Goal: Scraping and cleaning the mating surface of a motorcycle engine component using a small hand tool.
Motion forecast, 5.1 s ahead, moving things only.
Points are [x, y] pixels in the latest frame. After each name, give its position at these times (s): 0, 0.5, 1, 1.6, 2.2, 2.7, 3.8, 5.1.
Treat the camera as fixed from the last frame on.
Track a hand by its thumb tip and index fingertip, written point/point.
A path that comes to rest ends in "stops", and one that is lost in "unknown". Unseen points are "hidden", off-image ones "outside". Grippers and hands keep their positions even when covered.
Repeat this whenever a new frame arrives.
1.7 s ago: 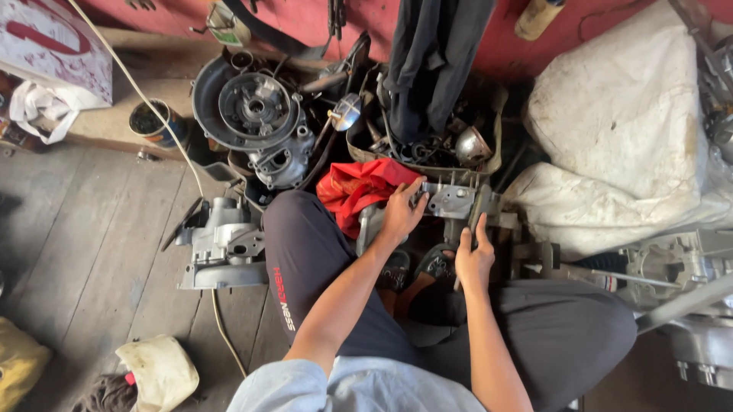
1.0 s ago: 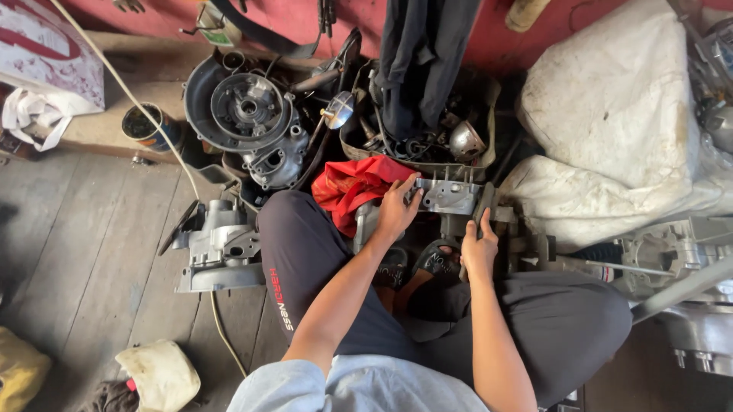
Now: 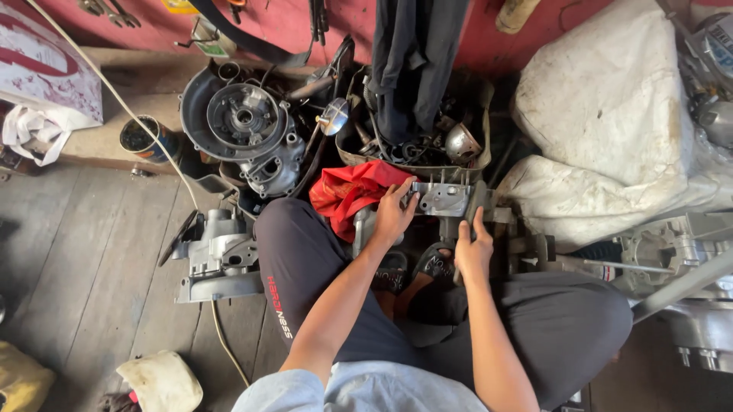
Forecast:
right hand: [465, 225]/[478, 212] [470, 227]/[482, 215] [460, 227]/[476, 210] [464, 229]/[476, 215] [471, 231]/[485, 226] [473, 227]/[488, 213] [474, 233]/[490, 215] [481, 218]/[497, 207]

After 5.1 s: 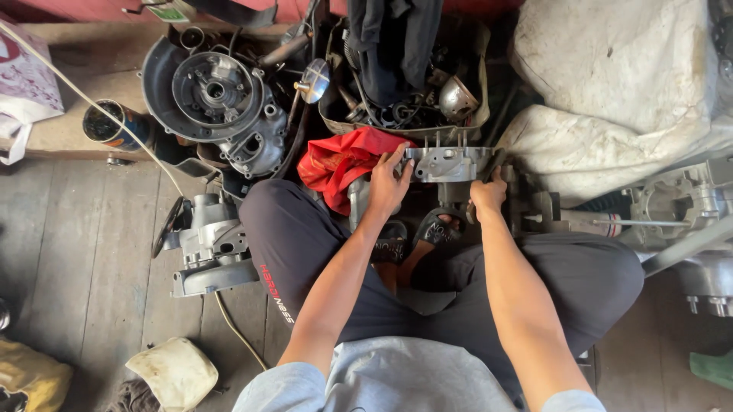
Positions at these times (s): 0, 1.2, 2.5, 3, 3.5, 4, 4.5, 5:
right hand: [483, 181]/[499, 168] [470, 203]/[490, 184] [476, 196]/[492, 174] [473, 204]/[491, 181] [464, 194]/[482, 162] [457, 194]/[478, 169] [479, 179]/[488, 163] [473, 179]/[483, 164]

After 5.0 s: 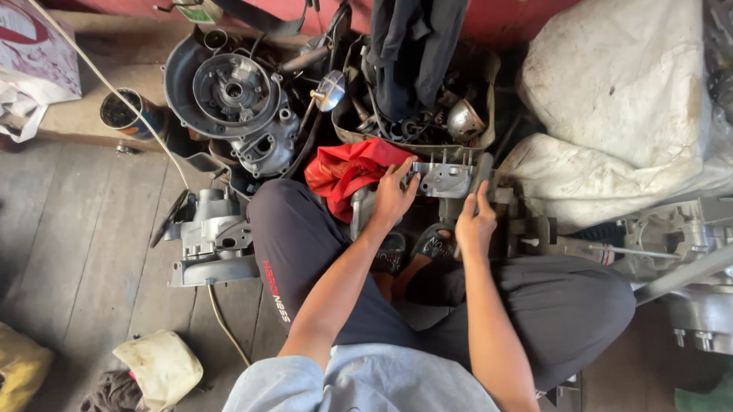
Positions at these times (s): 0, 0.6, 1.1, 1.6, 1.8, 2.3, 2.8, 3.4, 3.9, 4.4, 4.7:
right hand: [474, 195]/[485, 181] [470, 196]/[482, 182] [474, 195]/[487, 180] [463, 205]/[477, 190] [475, 192]/[488, 179] [463, 201]/[476, 188] [470, 195]/[482, 182] [460, 204]/[475, 188] [475, 193]/[486, 182] [463, 199]/[476, 184] [469, 191]/[482, 177]

